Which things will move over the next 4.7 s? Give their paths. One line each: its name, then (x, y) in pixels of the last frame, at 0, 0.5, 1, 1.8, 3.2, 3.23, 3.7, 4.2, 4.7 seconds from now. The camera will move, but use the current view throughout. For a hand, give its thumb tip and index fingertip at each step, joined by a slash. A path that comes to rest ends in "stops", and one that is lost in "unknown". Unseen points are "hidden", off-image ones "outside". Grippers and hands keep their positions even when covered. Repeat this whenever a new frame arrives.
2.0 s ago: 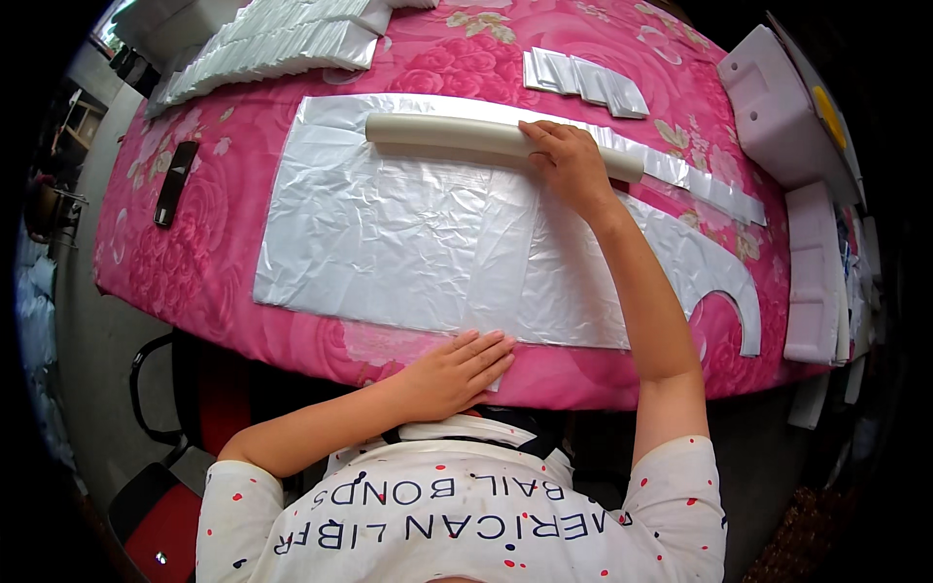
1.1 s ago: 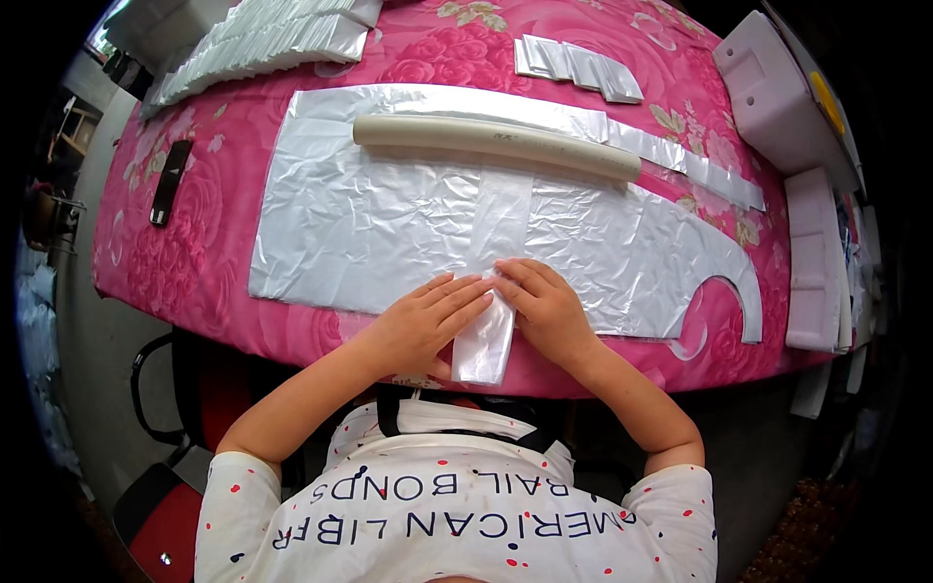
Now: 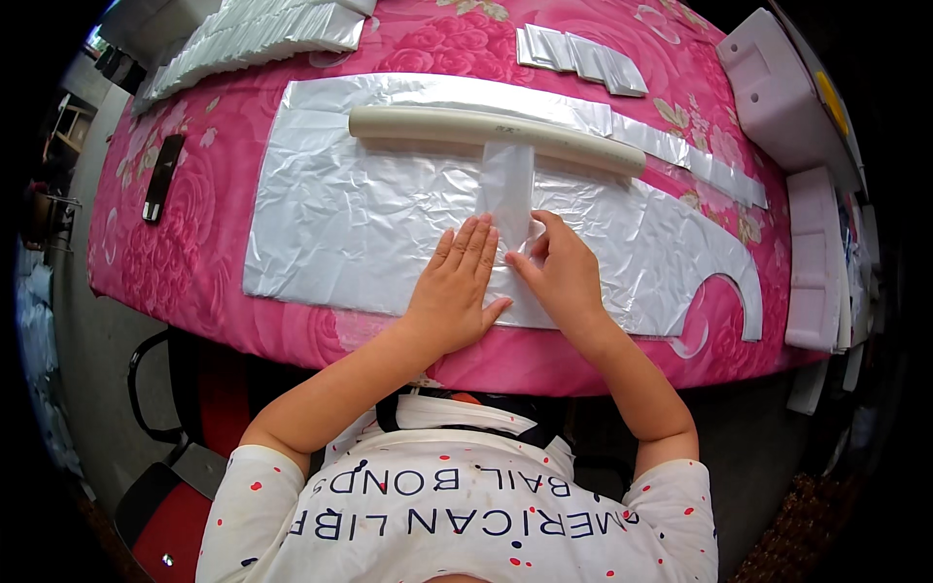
folded white plastic apron: (506, 211) (502, 214) (513, 267) (528, 243) (519, 240) (517, 239) (356, 388) (408, 331) (634, 72)
left hand: (504, 301)/(493, 231) (481, 270)/(486, 254) (482, 330)/(497, 308) (498, 256)/(493, 215) (496, 296)/(475, 214) (476, 302)/(462, 231) (346, 374)/(364, 381) (371, 364)/(375, 342) (397, 368)/(400, 340)
right hand: (517, 259)/(533, 229) (516, 252)/(508, 210) (530, 295)/(516, 279) (540, 255)/(535, 263) (508, 253)/(515, 205) (500, 251)/(510, 200) (327, 380)/(326, 320) (437, 323)/(441, 315) (638, 79)/(646, 84)

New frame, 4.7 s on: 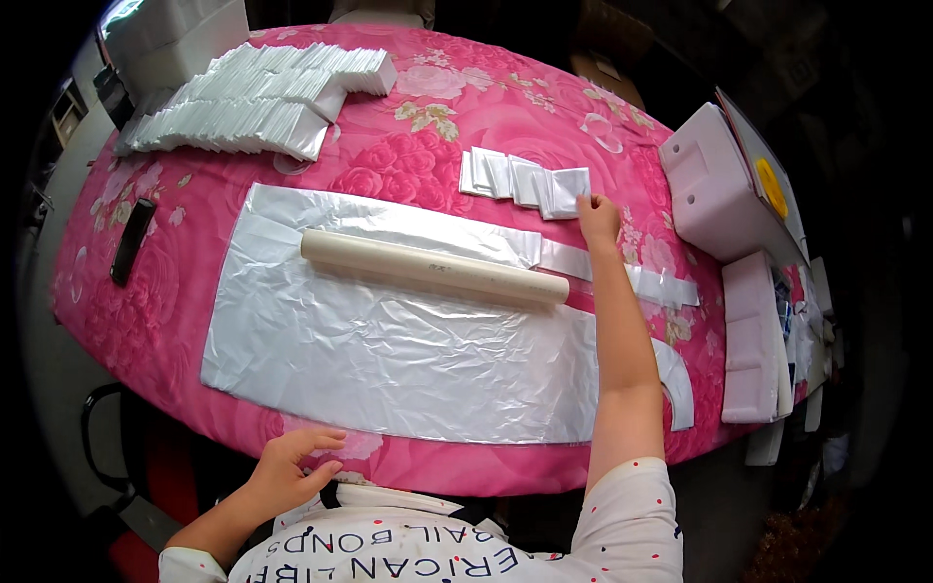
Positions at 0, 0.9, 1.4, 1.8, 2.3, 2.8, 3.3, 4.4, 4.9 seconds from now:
off-white plastic pipe: (434, 268) (435, 296) (437, 297) (437, 297) (434, 301) (464, 357) (477, 363) hidden (477, 362)
thin translucent plastic apron sheet: (420, 332) (420, 332) (420, 332) (420, 332) (420, 332) (420, 332) (448, 329) (462, 338) (447, 328)
left hand: (338, 469)/(340, 446) (370, 480)/(379, 459) (370, 474)/(376, 449) (354, 461)/(361, 439) (373, 446)/(379, 410) (485, 429)/(487, 368) (490, 432)/(501, 379) unknown
right hand: (575, 195)/(583, 198) (508, 346)/(518, 314) (571, 194)/(589, 185) (563, 185)/(578, 178) (500, 370)/(503, 331) (544, 374)/(557, 337) (670, 372)/(672, 371) (686, 386)/(687, 387) (682, 383)/(694, 381)

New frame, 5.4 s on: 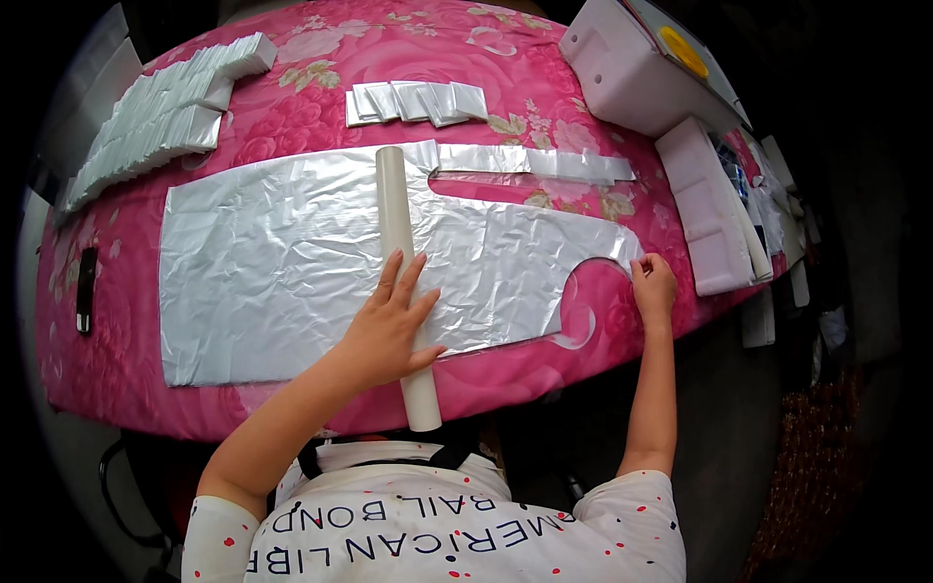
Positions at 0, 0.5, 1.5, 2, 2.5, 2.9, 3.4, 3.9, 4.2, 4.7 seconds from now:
thin translucent plastic apron sheet: (373, 258) (362, 262) (351, 265) (355, 263) (341, 263) (331, 267) (326, 261) (319, 260) (317, 261) (296, 268)
left hand: (438, 348)/(433, 294) (398, 323)/(402, 311) (396, 351)/(388, 342) (391, 342)/(393, 346) (226, 309)/(229, 317) (237, 302)/(231, 278) (392, 315)/(389, 259) (389, 315)/(385, 260) (390, 319)/(383, 264) (402, 318)/(393, 263)
right hand: (633, 261)/(640, 265) (402, 372)/(411, 355) (444, 343)/(452, 335) (650, 297)/(653, 293) (419, 419)/(443, 407) (427, 420)/(450, 409) (435, 412)/(458, 409) (401, 164)/(402, 170) (557, 115)/(543, 109) (246, 148)/(234, 138)

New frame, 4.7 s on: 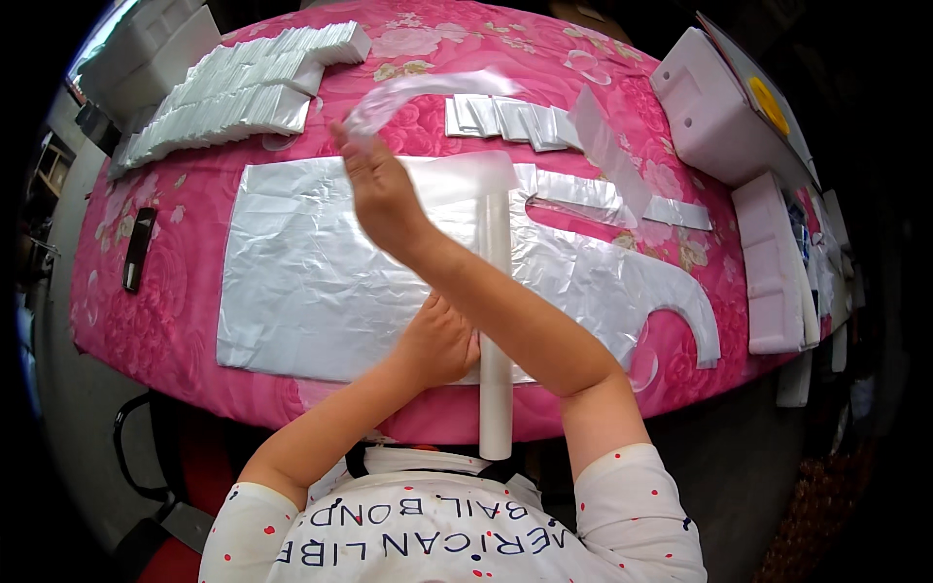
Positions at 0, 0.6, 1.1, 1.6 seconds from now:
off-white plastic pipe: (496, 306) (496, 306) (478, 309) (288, 303)
thin translucent plastic apron sheet: (376, 271) (364, 269) (374, 280) (264, 270)
left hand: (476, 337)/(476, 282) (451, 273)/(441, 228) (403, 173)/(435, 190) (165, 330)/(196, 321)
right hand: (347, 144)/(331, 130) (402, 318)/(392, 272) (489, 376)/(478, 317) (259, 389)/(243, 361)

